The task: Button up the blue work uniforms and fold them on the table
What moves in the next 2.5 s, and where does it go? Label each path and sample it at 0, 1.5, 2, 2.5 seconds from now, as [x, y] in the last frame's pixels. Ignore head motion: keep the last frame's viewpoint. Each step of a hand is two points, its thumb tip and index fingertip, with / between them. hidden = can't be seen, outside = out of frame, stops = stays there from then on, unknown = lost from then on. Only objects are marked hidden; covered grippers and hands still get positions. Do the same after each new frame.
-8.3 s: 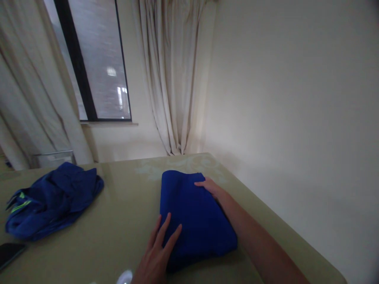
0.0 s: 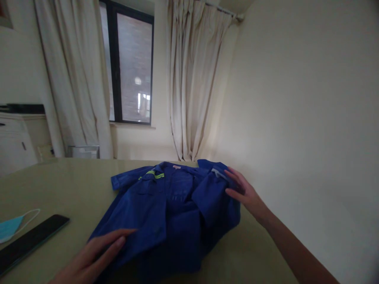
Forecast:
blue work shirt with reflective stripes: [171, 213] [166, 239] [169, 229] [169, 227]
left hand: [119, 247]/[129, 231] [168, 274]/[176, 271] [148, 189]/[159, 177] [160, 181]/[161, 179]
right hand: [228, 191]/[228, 171] [191, 198]/[189, 198] [183, 182]/[181, 175] [180, 175]/[175, 169]

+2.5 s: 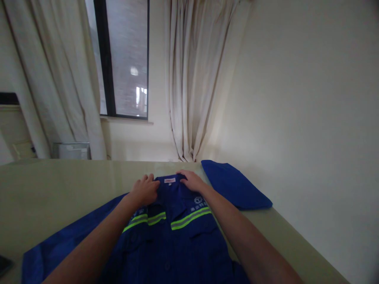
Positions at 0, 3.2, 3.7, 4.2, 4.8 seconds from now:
blue work shirt with reflective stripes: [168, 254] [141, 243] [142, 247] [145, 242] [163, 230]
left hand: [156, 190]/[157, 187] [154, 215]/[167, 211] [160, 217]/[170, 212] [171, 222]/[179, 233] [148, 217]/[145, 207]
right hand: [181, 181]/[176, 174] [186, 183]/[190, 177] unknown

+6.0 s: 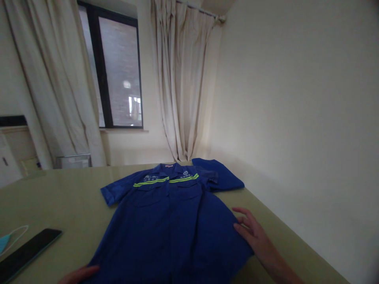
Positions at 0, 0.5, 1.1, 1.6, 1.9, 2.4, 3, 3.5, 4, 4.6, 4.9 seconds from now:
blue work shirt with reflective stripes: [167, 219] [167, 221] [163, 205] [162, 209] stops
right hand: [234, 224]/[228, 214] outside/[177, 263] [172, 223]/[168, 218] [179, 210]/[183, 211] [181, 211]/[182, 212] [172, 226]/[172, 226] [173, 223]/[174, 225] [176, 219]/[174, 224] [172, 229]/[175, 231] [172, 231]/[175, 232] [173, 226]/[176, 229]

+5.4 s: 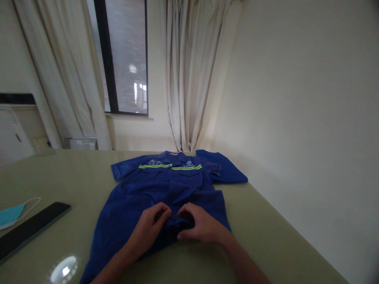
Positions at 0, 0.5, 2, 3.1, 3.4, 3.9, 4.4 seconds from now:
blue work shirt with reflective stripes: [165, 199] [168, 207] [168, 205] [170, 204] [170, 206] [171, 209] [170, 204]
left hand: [171, 210]/[171, 217] [130, 260]/[136, 246] [169, 230]/[172, 230] [177, 210]/[174, 217] [174, 209]/[170, 208] [177, 223]/[184, 222] [169, 206]/[168, 209]
right hand: [181, 236]/[178, 218] [206, 255]/[203, 244] [179, 220]/[181, 217] [179, 215]/[176, 215] [178, 209]/[177, 210] [179, 200]/[180, 203] [178, 196]/[178, 199]

